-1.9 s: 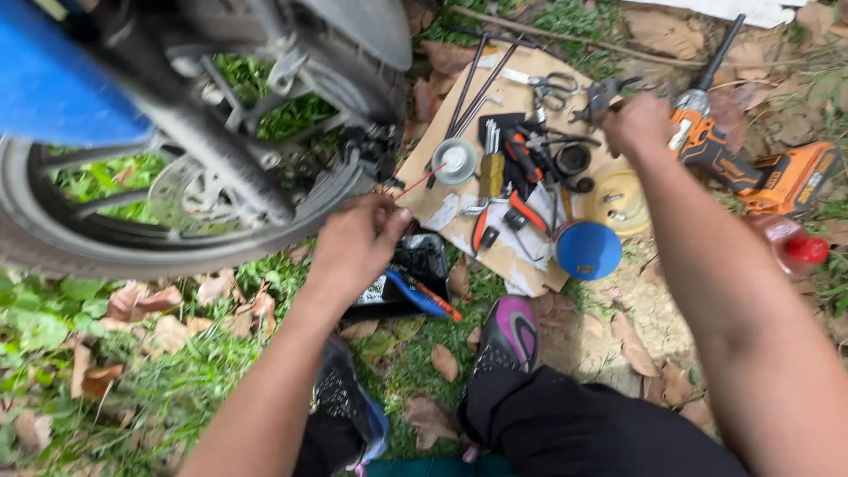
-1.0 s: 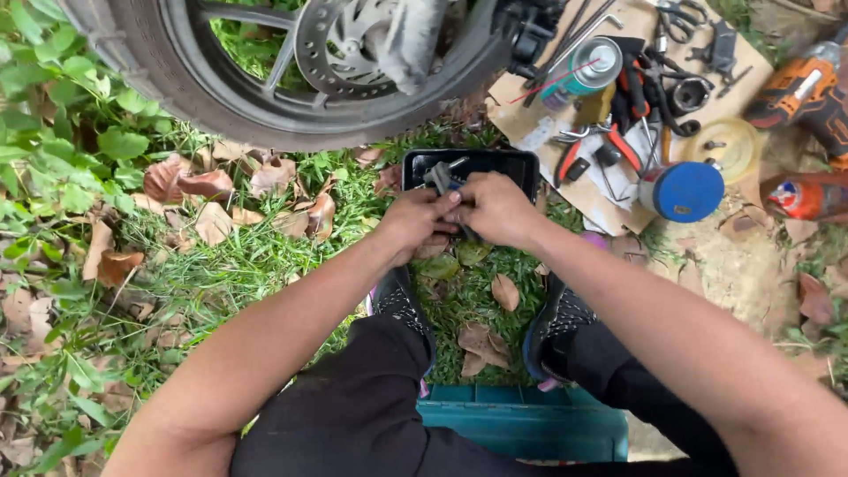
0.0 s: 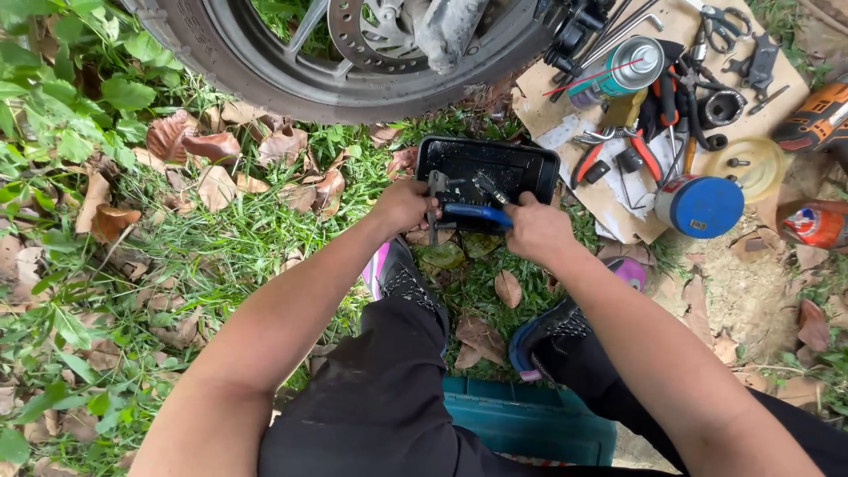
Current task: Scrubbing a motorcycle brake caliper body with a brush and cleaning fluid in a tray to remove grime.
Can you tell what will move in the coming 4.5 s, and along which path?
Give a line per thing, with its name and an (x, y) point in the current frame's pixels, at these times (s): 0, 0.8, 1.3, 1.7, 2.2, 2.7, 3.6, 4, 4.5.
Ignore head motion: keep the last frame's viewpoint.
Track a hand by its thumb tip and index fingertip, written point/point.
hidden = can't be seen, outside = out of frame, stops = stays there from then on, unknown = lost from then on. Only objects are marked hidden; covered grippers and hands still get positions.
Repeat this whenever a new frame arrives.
dark metal brake caliper bracket: (435, 203) (432, 190) (438, 187) (432, 196) (444, 181) (443, 168) (451, 167) (448, 167) (448, 175)
blue-handled scrub brush: (477, 213) (487, 186) (490, 186) (488, 194) (475, 173) stops
orange-handled paintbrush: (493, 191) (493, 191) (493, 191) (493, 191) (509, 197) (473, 212) (480, 204) (502, 205) (489, 176)
left hand: (437, 201)/(433, 207) (436, 194)/(428, 187) (446, 202)/(441, 185) (440, 199)/(434, 191) (445, 196)/(442, 171) (446, 189)/(443, 165) (456, 182)/(449, 173) (451, 189)/(446, 179) (445, 193)/(443, 166)
right hand: (511, 237)/(510, 221) (512, 233)/(509, 212) (515, 235)/(515, 215) (518, 247)/(520, 229) (524, 218)/(540, 209) (492, 229)/(493, 231) (510, 222)/(505, 216) (528, 229)/(527, 220) (517, 207)/(506, 187)

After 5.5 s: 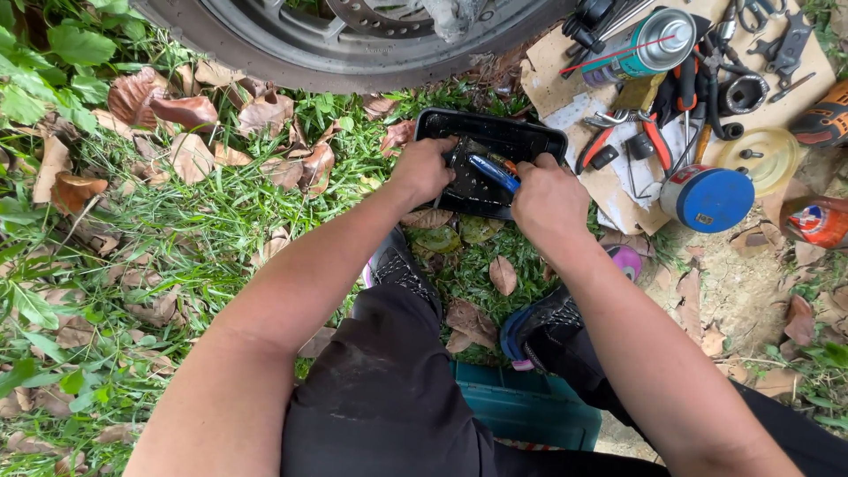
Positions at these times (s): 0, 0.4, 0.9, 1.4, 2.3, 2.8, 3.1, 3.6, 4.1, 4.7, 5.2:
dark metal brake caliper bracket: (453, 154) (447, 150) (440, 152) (431, 172) (433, 169) (440, 153) (441, 144) (434, 142) (437, 135) (443, 144) (452, 140)
orange-handled paintbrush: (501, 162) (496, 160) (502, 164) (500, 176) (504, 191) (484, 184) (481, 187) (484, 199) (492, 191) (499, 195) (483, 181)
left hand: (451, 174)/(456, 146) (439, 163)/(450, 138) (441, 168)/(441, 143) (429, 170)/(432, 169) (426, 164)/(434, 170) (444, 171)/(435, 146) (453, 158)/(436, 140) (448, 160)/(434, 150) (448, 158)/(438, 139) (447, 154)/(442, 146) (449, 156)/(451, 149)
right hand: (528, 193)/(519, 177) (522, 191)/(512, 173) (530, 189)/(518, 173) (524, 207)/(516, 189) (522, 212)/(513, 200) (508, 210)/(498, 191) (504, 216)/(496, 196) (510, 225)/(500, 210) (517, 221)/(508, 202) (512, 216)/(510, 203) (509, 210)/(500, 190)

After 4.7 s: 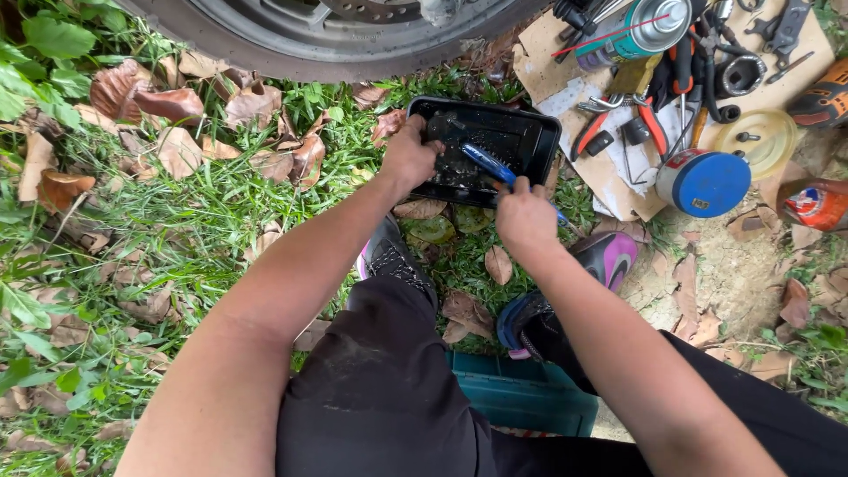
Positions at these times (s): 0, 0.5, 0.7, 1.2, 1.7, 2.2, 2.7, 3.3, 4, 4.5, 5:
dark metal brake caliper bracket: (436, 134) (446, 130) (446, 128) (440, 127) (440, 130) (434, 125) (441, 130) (448, 140) (448, 153) (445, 160) (468, 137)
orange-handled paintbrush: (494, 186) (477, 172) (506, 170) (500, 189) (500, 184) (499, 165) (507, 182) (499, 146) (493, 163) (511, 177) (485, 171)
left hand: (440, 144)/(435, 136) (443, 146)/(444, 139) (440, 140)/(444, 135) (434, 140)/(434, 132) (438, 142)/(433, 132) (429, 140)/(426, 131) (438, 148)/(436, 132) (438, 161)/(455, 143) (437, 155)/(454, 151) (432, 158)/(452, 164) (436, 160)/(461, 154)
right hand: (507, 206)/(506, 194) (504, 201)/(494, 180) (531, 201)/(524, 181) (524, 210)/(512, 197) (524, 206)/(512, 191) (520, 194)/(511, 175) (528, 200)/(519, 192) (533, 171)/(518, 152) (527, 191)/(512, 173) (539, 198)/(525, 185) (522, 193)/(508, 178)

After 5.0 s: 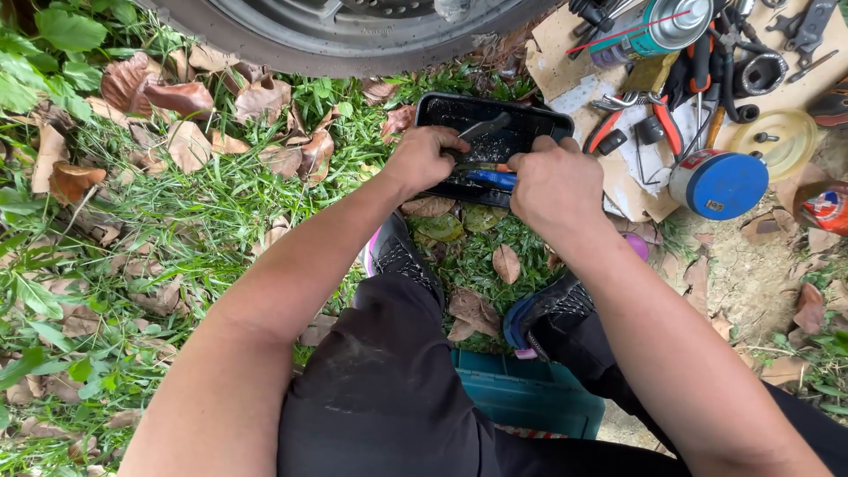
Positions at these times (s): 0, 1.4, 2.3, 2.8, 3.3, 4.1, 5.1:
orange-handled paintbrush: (494, 167) (503, 162) (499, 173) (481, 172) (504, 152) (525, 170) (483, 176)
left hand: (445, 155)/(469, 149) (452, 162)/(471, 136) (433, 154)/(455, 130) (436, 158)/(461, 132) stops
right hand: (531, 190)/(517, 174) (532, 188)/(512, 173) (522, 186)/(512, 179) (507, 199)/(492, 180) (528, 176)/(508, 161) (550, 188)/(536, 174) (518, 193)/(501, 184)

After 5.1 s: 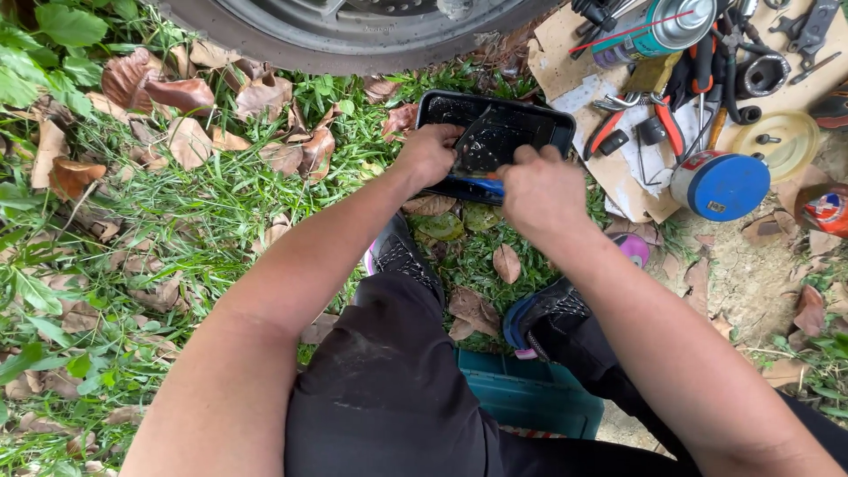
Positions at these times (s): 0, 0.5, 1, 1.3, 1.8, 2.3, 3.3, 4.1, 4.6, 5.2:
dark metal brake caliper bracket: (473, 138) (482, 135) (473, 125) (470, 118) (476, 141) (468, 139) (456, 138) (452, 126) (446, 133) (450, 149)
blue-handled scrub brush: (482, 187) (482, 187) (482, 187) (482, 187) (482, 187) (482, 187) (482, 187) (482, 187) (486, 169) (524, 164)
orange-handled paintbrush: (486, 175) (495, 163) (522, 178) (499, 165) (515, 179) (539, 169) (534, 166) (525, 165) (567, 161) (567, 161)
left hand: (458, 154)/(468, 134) (458, 147)/(476, 131) (451, 150)/(472, 127) (454, 144)/(464, 121) (458, 162)/(484, 158) (466, 137)/(468, 133) (467, 133)/(462, 113) (470, 117)/(454, 101) (457, 141)/(459, 111) (463, 153)/(451, 114)
right hand: (521, 192)/(505, 184) (529, 182)/(520, 175) (547, 193)/(537, 187) (531, 190)/(516, 177) (537, 195)/(517, 183) (543, 194)/(530, 179) (560, 188)/(551, 175) (553, 181)/(545, 171) (512, 184)/(505, 173) (537, 223)/(544, 204)

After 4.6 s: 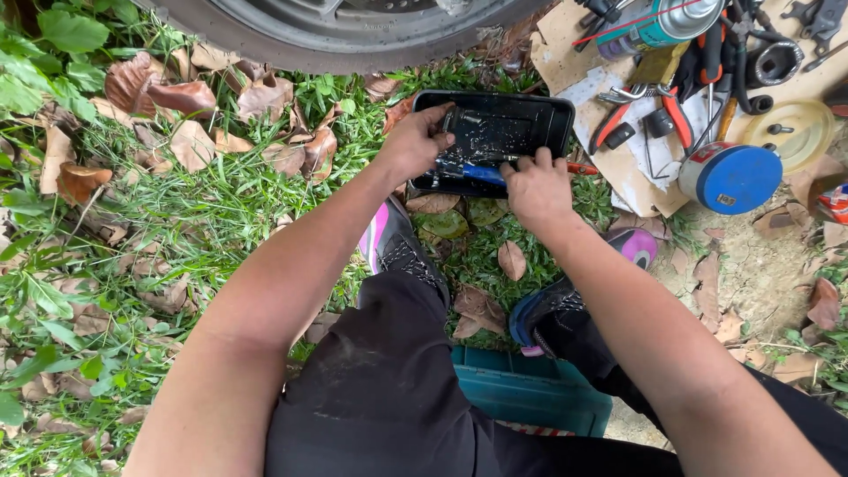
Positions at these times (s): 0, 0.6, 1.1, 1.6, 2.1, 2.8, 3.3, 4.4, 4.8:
dark metal brake caliper bracket: (447, 133) (451, 149) (458, 154) (460, 160) (455, 159) (458, 172) (458, 155) (448, 154) (450, 127)
blue-handled scrub brush: (485, 174) (521, 171) (495, 162) (489, 146) (482, 133) (483, 142) (524, 164) (485, 132) (477, 176)
left hand: (458, 141)/(459, 110) (464, 153)/(451, 113) (460, 152)/(456, 138) (465, 148)/(463, 140) (449, 131)/(454, 129) (453, 141)/(456, 142) (469, 169)/(464, 117) (451, 179)/(457, 140) (443, 147)/(467, 105)
right hand: (514, 182)/(507, 171) (540, 222)/(547, 202) (523, 191)/(519, 172) (517, 177)/(515, 158) (513, 161)/(508, 142) (511, 164)/(504, 145) (547, 191)/(542, 175) (494, 170)/(480, 165) (506, 199)/(507, 197)

